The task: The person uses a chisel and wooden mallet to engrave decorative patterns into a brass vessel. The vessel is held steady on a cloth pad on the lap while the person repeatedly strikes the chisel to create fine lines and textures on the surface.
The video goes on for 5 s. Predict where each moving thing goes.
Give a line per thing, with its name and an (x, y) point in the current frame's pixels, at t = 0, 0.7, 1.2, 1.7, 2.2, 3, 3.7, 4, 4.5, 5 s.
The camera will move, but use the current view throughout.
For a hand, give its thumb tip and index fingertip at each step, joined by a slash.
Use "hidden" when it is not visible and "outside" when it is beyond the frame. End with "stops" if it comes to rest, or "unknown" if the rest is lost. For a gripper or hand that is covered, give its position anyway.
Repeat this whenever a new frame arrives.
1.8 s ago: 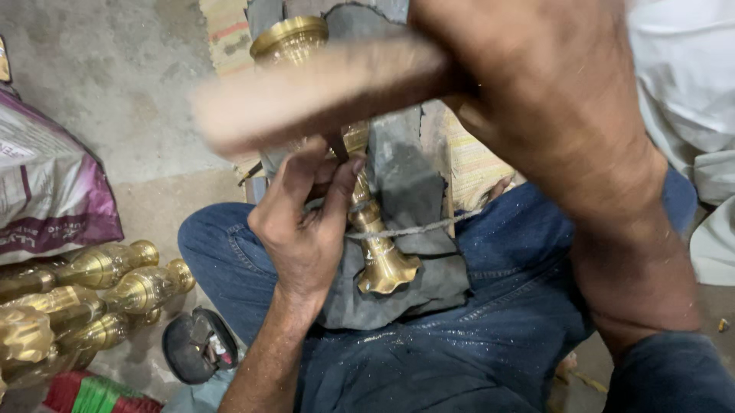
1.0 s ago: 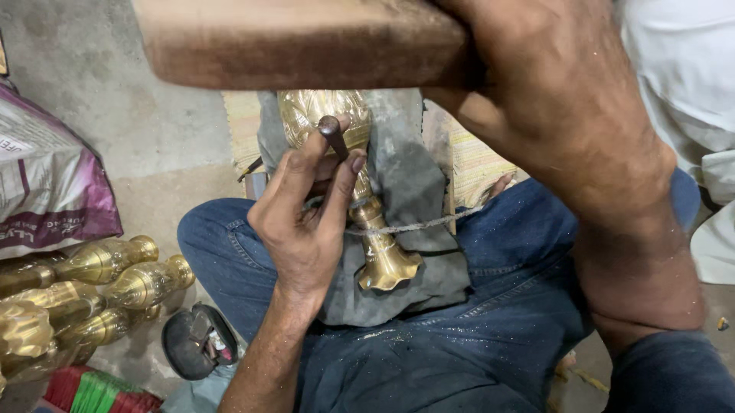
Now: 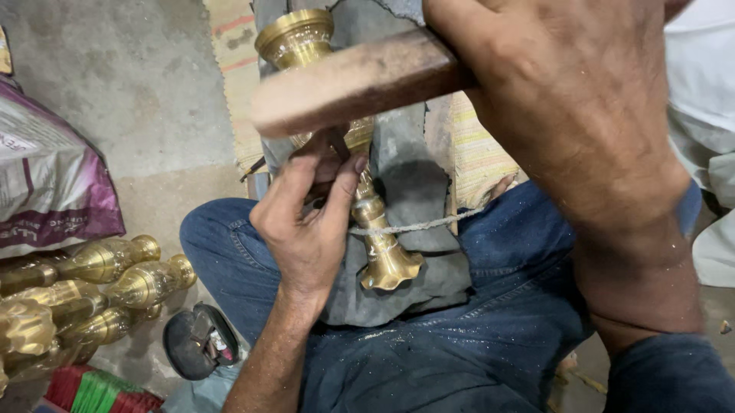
wooden block mallet: (365, 83) (355, 84) (342, 86) (319, 39) (354, 105) (335, 39) (329, 14) (321, 13) (344, 30) (358, 92)
small steel chisel: (340, 146) (338, 146) (335, 143) (330, 144) (339, 159) (223, 184) (292, 160) (326, 134) (324, 133) hidden
engraved brass vase: (353, 138) (353, 138) (353, 138) (353, 138) (353, 138) (353, 138) (353, 134) (353, 128) (360, 156) (360, 156)
left hand: (355, 163)/(330, 132) (354, 163)/(325, 131) (354, 166)/(327, 132) (350, 169)/(327, 143) (354, 170)/(332, 157) (261, 184)/(243, 169) (312, 169)/(299, 145) (348, 144)/(315, 110) (348, 143)/(316, 114) (349, 150)/(323, 140)
right hand: (472, 59)/(460, 26) (457, 66)/(446, 21) (480, 50)/(460, 33) (448, 75)/(439, 32) (454, 57)/(446, 36) (372, 111)/(381, 9) (344, 115)/outside (344, 110)/(344, 3) (388, 86)/(389, 7) (487, 23)/outside

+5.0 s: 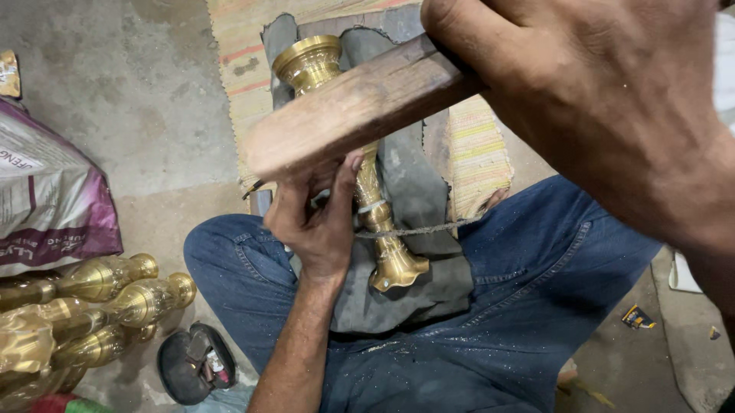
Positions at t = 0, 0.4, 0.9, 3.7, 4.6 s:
wooden block mallet: (367, 106) (378, 111) (383, 105) hidden (389, 73)
left hand: (354, 163)/(330, 154) (353, 166)/(329, 156) (352, 165)/(327, 154) (355, 164)/(336, 144) (352, 156)/(337, 130)
right hand: (483, 45)/(476, 23) (484, 66)/(475, 21) (482, 71)/(471, 34) unknown

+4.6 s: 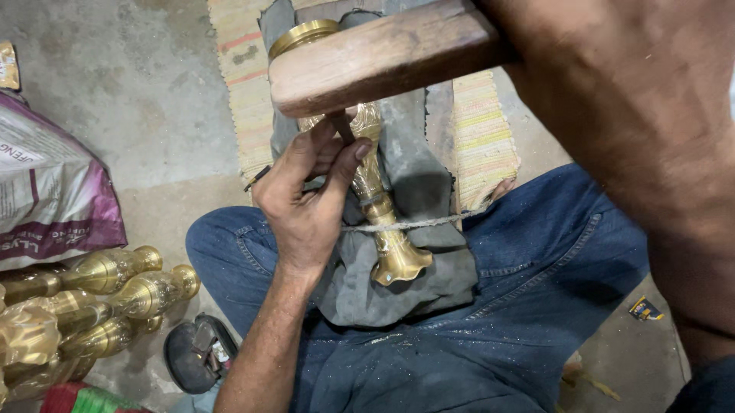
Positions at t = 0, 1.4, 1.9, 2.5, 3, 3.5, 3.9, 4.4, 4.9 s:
wooden block mallet: (390, 60) (386, 80) (385, 72) (387, 80) (384, 60) (383, 40) (394, 68) (386, 30) (390, 62)
small steel chisel: (345, 128) (352, 133) (353, 132) (356, 135) (355, 126) (344, 130) (354, 126) (353, 111) (348, 131)
left hand: (353, 146)/(337, 119) (357, 149)/(341, 117) (360, 151)/(344, 117) (360, 151)/(343, 119) (361, 153)/(346, 119) (359, 150)/(343, 116) (360, 147)/(347, 120) (364, 139)/(345, 106) (354, 153)/(340, 123)
right hand: (483, 46)/(506, 35) (482, 70)/(502, 41) (487, 72)/(497, 38) (479, 69)/(508, 36) (492, 58)/(494, 29) (484, 64)/(487, 26) (482, 69)/(496, 26) (495, 54)/(499, 31) (487, 64)/(495, 38)

